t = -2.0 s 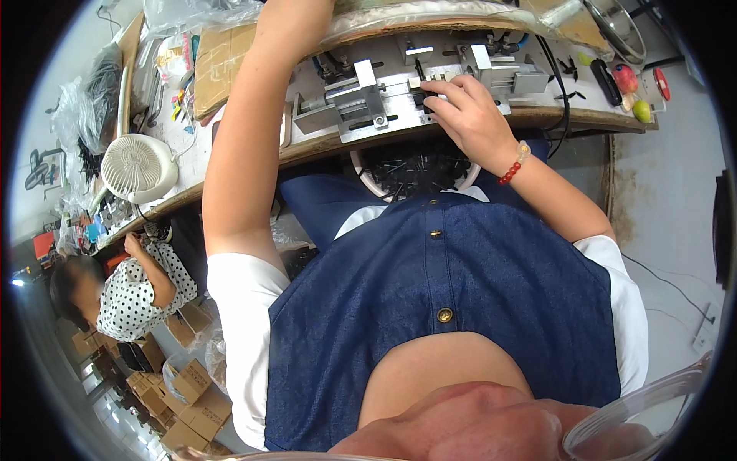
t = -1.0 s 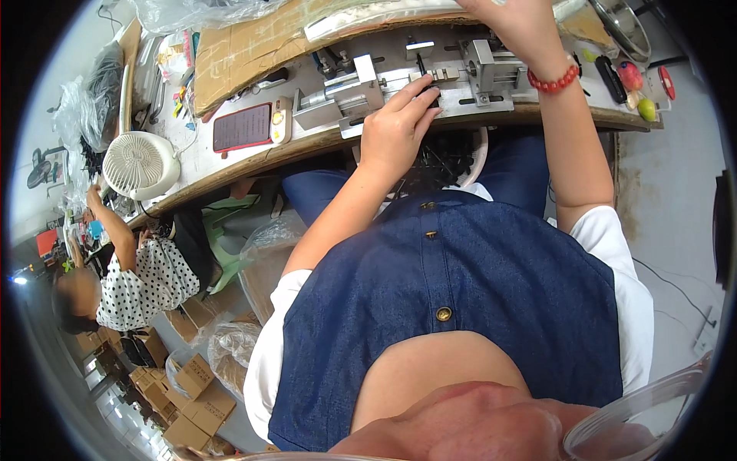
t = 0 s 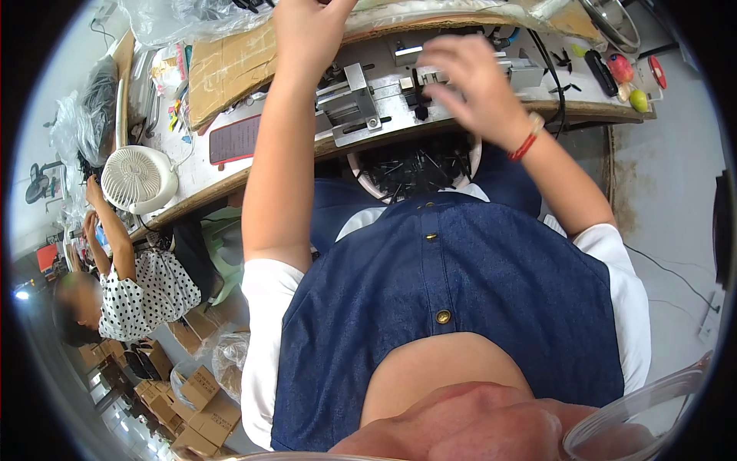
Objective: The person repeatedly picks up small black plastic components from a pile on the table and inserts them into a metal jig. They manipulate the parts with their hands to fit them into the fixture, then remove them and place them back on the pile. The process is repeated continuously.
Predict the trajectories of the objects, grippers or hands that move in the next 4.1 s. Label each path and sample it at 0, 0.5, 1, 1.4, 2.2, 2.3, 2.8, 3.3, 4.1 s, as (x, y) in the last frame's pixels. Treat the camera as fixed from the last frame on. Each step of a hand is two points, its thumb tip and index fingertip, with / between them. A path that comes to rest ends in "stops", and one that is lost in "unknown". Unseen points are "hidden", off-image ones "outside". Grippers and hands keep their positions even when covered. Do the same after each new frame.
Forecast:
black plastic stem with knob: hidden (418, 84) (420, 112) hidden hidden hidden hidden hidden hidden
black plastic stem with knob: hidden hidden (456, 61) (416, 79) hidden hidden hidden hidden hidden
black plastic stem with knob: hidden hidden hidden hidden (419, 78) (418, 78) (413, 98) (440, 134) (594, 61)
left hand: outside (424, 115)/(430, 101) (419, 69)/(425, 50) outside (428, 113)/(430, 100) (427, 113)/(430, 98) (414, 141)/(422, 124) (427, 178)/(440, 163) (199, 118)/(191, 112)
right hand: (434, 79)/(430, 61) outside (469, 79)/(465, 66) (434, 115)/(426, 102) outside outside (442, 118)/(437, 105) (444, 120)/(432, 117) (580, 58)/(586, 52)

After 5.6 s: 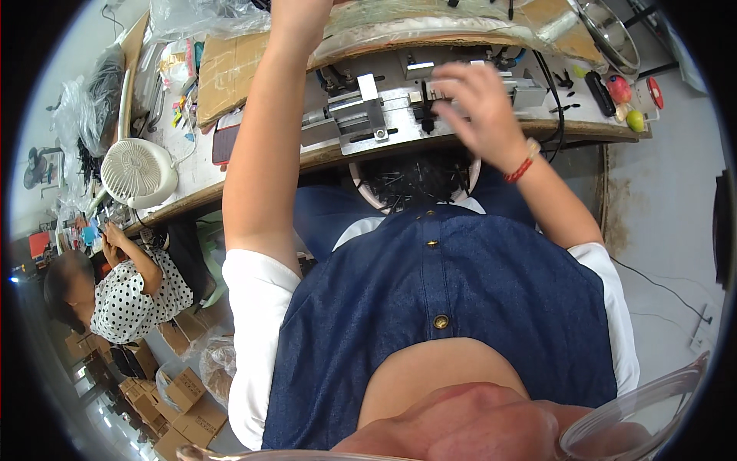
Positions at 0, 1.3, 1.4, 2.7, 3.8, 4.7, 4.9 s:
black plastic stem with knob: hidden hidden hidden hidden (375, 4) (425, 93) (433, 122)
black plastic stem with knob: hidden hidden hidden hidden hidden (485, 31) (447, 90)
left hand: outside (348, 38)/(355, 20) (334, 24)/(338, 9) (435, 128)/(437, 110) (367, 9)/outside (437, 131)/(437, 111) (434, 111)/(432, 86)
right hand: (446, 104)/(439, 84) (448, 131)/(444, 117) (446, 132)/(441, 119) (520, 17)/(505, 7) outside (488, 46)/(480, 30) (459, 119)/(454, 102)

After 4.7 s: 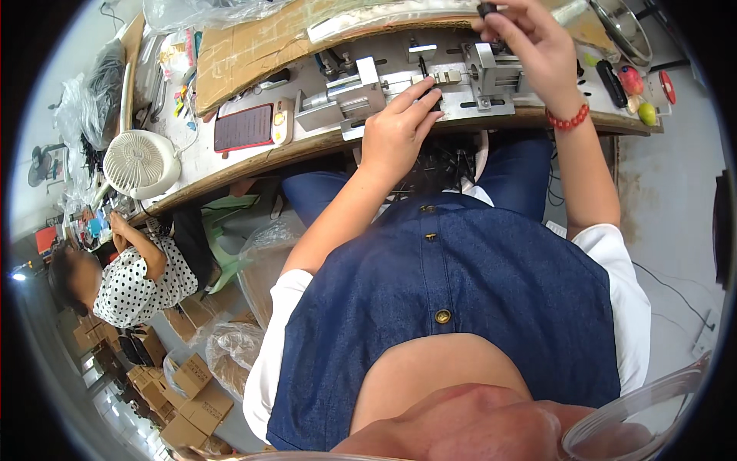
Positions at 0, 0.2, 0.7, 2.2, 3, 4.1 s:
black plastic stem with knob: (425, 76) (433, 106) hidden hidden hidden hidden
black plastic stem with knob: (486, 10) (446, 72) (426, 76) hidden hidden hidden
black plastic stem with knob: hidden hidden hidden hidden outside (426, 77)
left hand: (439, 115)/(439, 94) (434, 94)/(432, 68) outside outside outside (435, 115)/(440, 100)
right hand: (489, 25)/(481, 9) (460, 102)/(454, 84) (440, 114)/(435, 101) (444, 118)/(436, 105) outside outside

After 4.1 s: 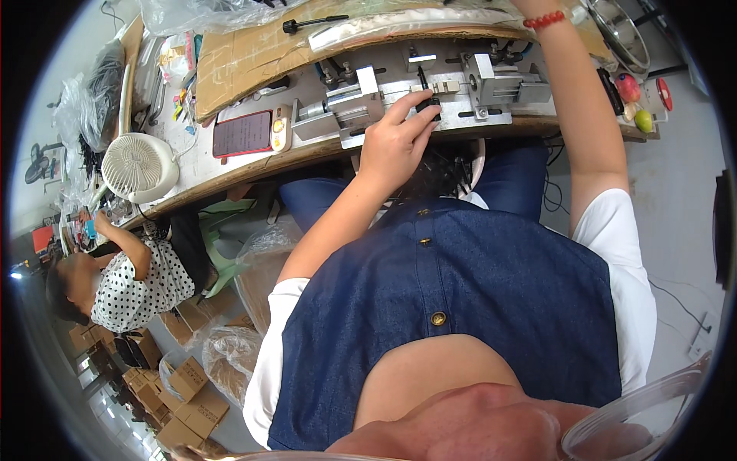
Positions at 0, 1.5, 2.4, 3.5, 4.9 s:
left hand: (433, 125)/(439, 110) (436, 131)/(434, 110) (417, 77)/(412, 54) (431, 125)/(434, 108) (396, 1)/outside
right hand: outside outside (457, 108)/(451, 89) outside (438, 112)/(438, 96)

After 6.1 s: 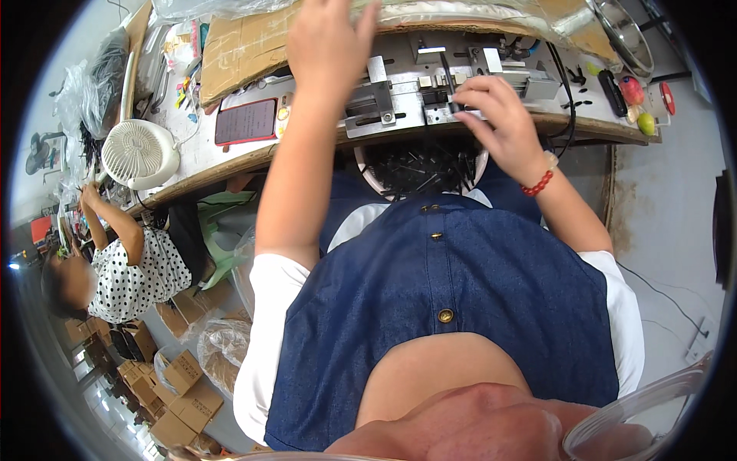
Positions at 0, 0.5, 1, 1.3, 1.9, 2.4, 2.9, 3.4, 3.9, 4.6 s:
black plastic stem with knob: (449, 83) (431, 78) hidden hidden hidden hidden hidden hidden hidden hidden
black plastic stem with knob: hidden hidden hidden hidden hidden hidden (413, 68) (431, 86) (428, 76) (393, 156)
black plastic stem with knob: hidden hidden hidden hidden hidden hidden hidden hidden (479, 27) (428, 76)
left hand: outside outside (436, 115)/(443, 97) (438, 115)/(441, 100) outside outside (415, 81)/(420, 56) (438, 119)/(441, 103) (442, 116)/(443, 95) (397, 194)/(400, 177)
right hand: (462, 115)/(459, 96) (444, 117)/(440, 105) outside outside (447, 122)/(444, 109) (440, 113)/(438, 95) outside outside (483, 58)/(486, 41) (447, 116)/(439, 104)

